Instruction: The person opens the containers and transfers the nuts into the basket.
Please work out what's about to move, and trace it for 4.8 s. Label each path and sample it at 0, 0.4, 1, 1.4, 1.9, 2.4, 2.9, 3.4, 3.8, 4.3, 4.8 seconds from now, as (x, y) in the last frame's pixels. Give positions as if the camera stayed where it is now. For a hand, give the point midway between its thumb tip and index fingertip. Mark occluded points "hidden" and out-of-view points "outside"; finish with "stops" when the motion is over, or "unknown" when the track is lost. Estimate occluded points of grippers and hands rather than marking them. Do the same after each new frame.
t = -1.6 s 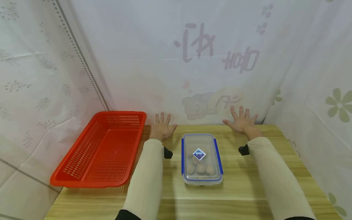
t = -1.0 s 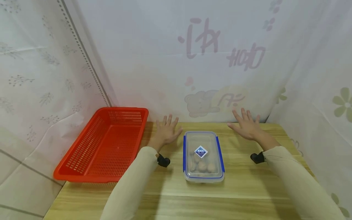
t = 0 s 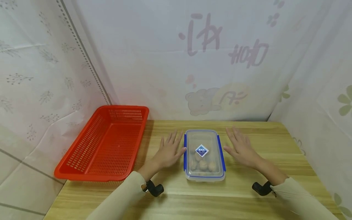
left hand: (180, 141) (180, 140) (181, 139) (181, 140) (180, 140) (180, 140) (180, 140) (180, 140) (180, 141) (179, 146) (181, 148)
right hand: (222, 138) (218, 143) (216, 143) (218, 146) (217, 146) (221, 148) (219, 144) (214, 146) stops

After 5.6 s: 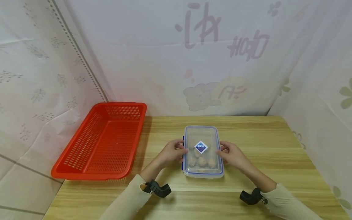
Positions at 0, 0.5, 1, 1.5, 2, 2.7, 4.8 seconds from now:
clear plastic lid with blue seal: (202, 151) (203, 151) (203, 146) (206, 140) (216, 129) (224, 131) (262, 163)
left hand: (183, 146) (182, 147) (182, 140) (182, 133) (188, 133) (200, 125) unknown
right hand: (214, 148) (213, 149) (216, 141) (220, 134) (228, 133) (240, 123) (274, 155)

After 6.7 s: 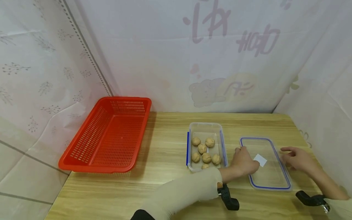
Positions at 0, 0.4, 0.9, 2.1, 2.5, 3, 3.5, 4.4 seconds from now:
walnut: (210, 142) (210, 142) (210, 142) (210, 142) (210, 142) (212, 142) (212, 141) (209, 121)
right hand: (279, 153) (279, 145) (264, 140) (226, 144) (221, 146) stops

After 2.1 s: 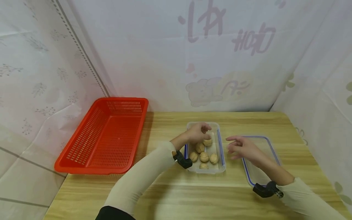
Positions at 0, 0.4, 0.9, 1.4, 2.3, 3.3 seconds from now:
walnut: (208, 142) (208, 142) (209, 141) (209, 140) (206, 121) (160, 89)
left hand: (207, 134) (208, 139) (207, 144) (208, 143) (206, 121) (160, 89)

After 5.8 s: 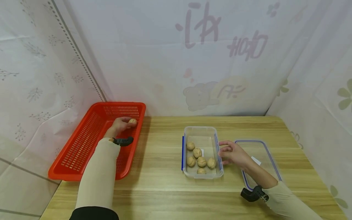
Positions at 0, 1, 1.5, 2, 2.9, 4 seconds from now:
left hand: (128, 121) (123, 114) (126, 108) (140, 108) (172, 126) (203, 149)

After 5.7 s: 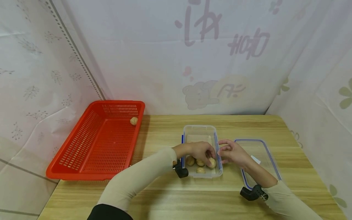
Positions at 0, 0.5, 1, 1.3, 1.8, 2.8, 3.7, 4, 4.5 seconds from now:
walnut: (211, 163) (210, 159) (210, 151) (211, 147) (207, 138) (172, 108) (136, 102) (129, 105) (123, 113)
left hand: (209, 164) (209, 160) (208, 153) (208, 149) (204, 137) (168, 107) (130, 101) (124, 104) (118, 111)

